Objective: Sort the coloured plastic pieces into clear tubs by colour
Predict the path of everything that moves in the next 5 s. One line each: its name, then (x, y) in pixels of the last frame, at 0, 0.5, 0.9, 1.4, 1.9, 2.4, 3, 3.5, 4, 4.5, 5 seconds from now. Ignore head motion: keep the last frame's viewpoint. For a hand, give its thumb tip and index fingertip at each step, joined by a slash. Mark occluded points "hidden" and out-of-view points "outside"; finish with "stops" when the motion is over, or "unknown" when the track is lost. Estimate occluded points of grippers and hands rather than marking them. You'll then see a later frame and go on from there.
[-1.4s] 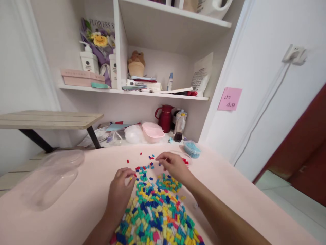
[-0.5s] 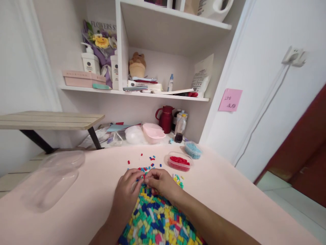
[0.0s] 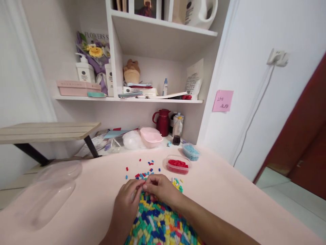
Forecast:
small red plastic piece: hidden hidden hidden hidden hidden hidden hidden (150, 198) (153, 176) (181, 148) hidden
left hand: (141, 187)/(145, 183) (126, 181)/(127, 176) (124, 181)/(125, 177) (128, 189)/(136, 176) (133, 195)/(146, 190) (132, 194)/(143, 194) (132, 186)/(139, 181) (131, 188)/(138, 185) (130, 187)/(137, 185) (128, 187)/(133, 184) (127, 189)/(133, 186)
right hand: (141, 186)/(146, 191) (158, 168)/(162, 173) (179, 156)/(184, 162) (154, 181)/(146, 168) (157, 173)/(150, 170) (156, 183)/(153, 183) (152, 183)/(151, 184) (149, 200)/(145, 200) (155, 177)/(154, 177) (183, 150)/(180, 149) (156, 160)/(150, 157)

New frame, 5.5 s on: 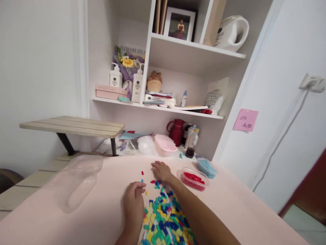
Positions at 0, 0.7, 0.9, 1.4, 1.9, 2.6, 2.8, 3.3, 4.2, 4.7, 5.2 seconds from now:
left hand: (139, 190)/(145, 187) (138, 190)/(143, 186) (138, 190)/(143, 186) (141, 190)/(145, 187) (143, 191)/(147, 189) (144, 191)/(148, 189) (144, 191)/(148, 189) stops
right hand: (153, 169)/(148, 165) (161, 175)/(153, 173) (165, 180)/(158, 179) (172, 178)/(168, 175) (171, 182)/(169, 183) (183, 171)/(179, 165) (171, 178)/(167, 175) (177, 189)/(175, 189) (171, 186)/(166, 185) (182, 168)/(178, 169) (183, 167)/(177, 166)

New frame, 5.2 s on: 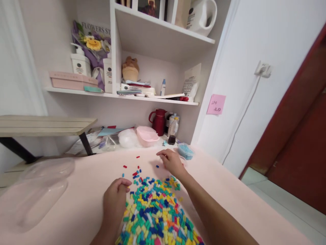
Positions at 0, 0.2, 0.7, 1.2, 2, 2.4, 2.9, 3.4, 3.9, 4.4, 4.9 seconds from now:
right hand: (162, 156)/(157, 156) (147, 171)/(142, 170) (145, 182)/(140, 181) (145, 177)/(141, 175) (142, 181)/(139, 183) (154, 159)/(152, 161) (167, 153)/(162, 152) (156, 172)/(156, 174) (173, 157)/(171, 158) (140, 174)/(133, 171) (143, 178)/(140, 176)

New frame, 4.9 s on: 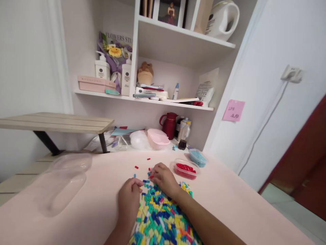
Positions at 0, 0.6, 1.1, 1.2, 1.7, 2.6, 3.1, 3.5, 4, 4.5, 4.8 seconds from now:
small red plastic piece: (137, 167) (137, 167) (137, 167) (137, 167) (137, 167) (137, 167) (137, 167) (137, 167) (137, 167) (136, 163) (163, 156)
small red plastic piece: (149, 159) (149, 159) (149, 159) (149, 159) (148, 160) (177, 153) hidden hidden hidden hidden hidden
right hand: (155, 180)/(151, 178) (186, 159)/(181, 155) (160, 159)/(154, 156) (158, 159)/(152, 154) (151, 161)/(148, 162) (179, 157)/(174, 157) (151, 170)/(148, 170) (152, 170)/(150, 170) (137, 167)/(135, 161) (139, 166)/(136, 168) (163, 157)/(161, 158)

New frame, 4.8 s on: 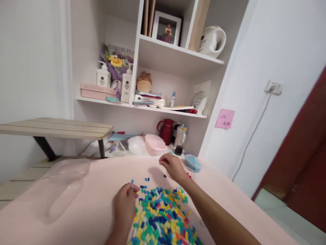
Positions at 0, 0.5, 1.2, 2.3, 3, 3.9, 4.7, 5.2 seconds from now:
pile of multicoloured plastic pieces: (162, 218) (162, 218) (162, 218) (162, 218) (163, 229) (161, 214) stops
left hand: (132, 191)/(138, 192) (134, 190)/(137, 190) (134, 189)/(137, 190) (138, 183)/(140, 176) outside/(186, 235) (92, 207)/(104, 199) (125, 202)/(132, 196) (36, 198)/(41, 186)
right hand: (161, 163)/(159, 164) (194, 169)/(185, 167) (195, 172)/(185, 168) (184, 200)/(179, 191) (196, 191)/(184, 189) (199, 183)/(188, 189) (195, 190)/(191, 176) (193, 188)/(191, 176)

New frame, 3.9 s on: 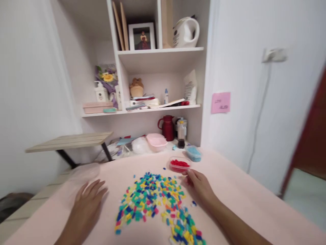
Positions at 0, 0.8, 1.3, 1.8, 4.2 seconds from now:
clear oval plastic lid: (86, 192) (86, 192) (81, 196) (49, 218) (37, 239)
clear plastic tub lid: (85, 171) (85, 171) (85, 171) (85, 171) (24, 186)
left hand: (102, 196)/(111, 190) (127, 191)/(133, 187) (64, 191)/(67, 184) (27, 215)/(31, 217) (25, 187)/(4, 190)
right hand: (190, 170)/(184, 177) (194, 178)/(190, 166) (193, 177)/(192, 166) (193, 177)/(192, 166) (197, 174)/(194, 167)

